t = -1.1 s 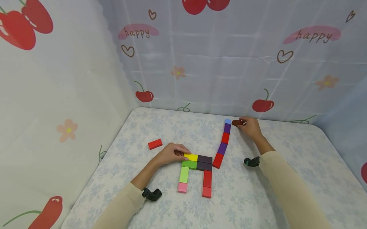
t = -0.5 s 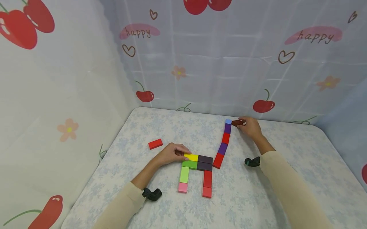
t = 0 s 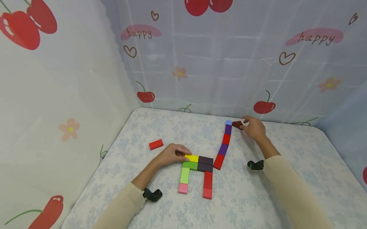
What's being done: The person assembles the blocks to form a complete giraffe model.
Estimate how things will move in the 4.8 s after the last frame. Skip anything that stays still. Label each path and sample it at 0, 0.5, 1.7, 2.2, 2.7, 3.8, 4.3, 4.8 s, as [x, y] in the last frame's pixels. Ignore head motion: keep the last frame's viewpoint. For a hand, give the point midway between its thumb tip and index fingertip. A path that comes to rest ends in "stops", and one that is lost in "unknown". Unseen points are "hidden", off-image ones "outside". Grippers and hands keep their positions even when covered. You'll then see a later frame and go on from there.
red rectangular block: [156, 144] [156, 144] [156, 144] [156, 144] hidden [157, 144] [157, 145] [165, 151]
left hand: [191, 158] [191, 158] [192, 158] [192, 157] [181, 144] [157, 145] [158, 146] [166, 153]
right hand: [243, 122] [245, 130] [224, 161] stops

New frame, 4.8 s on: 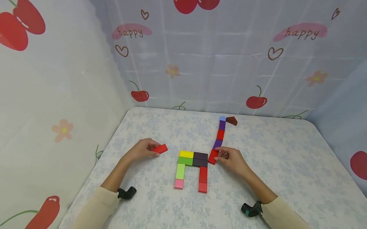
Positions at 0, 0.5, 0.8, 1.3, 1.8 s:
red rectangular block: [161, 149] [169, 154] [171, 155] stops
left hand: [161, 151] [170, 156] [172, 156] stops

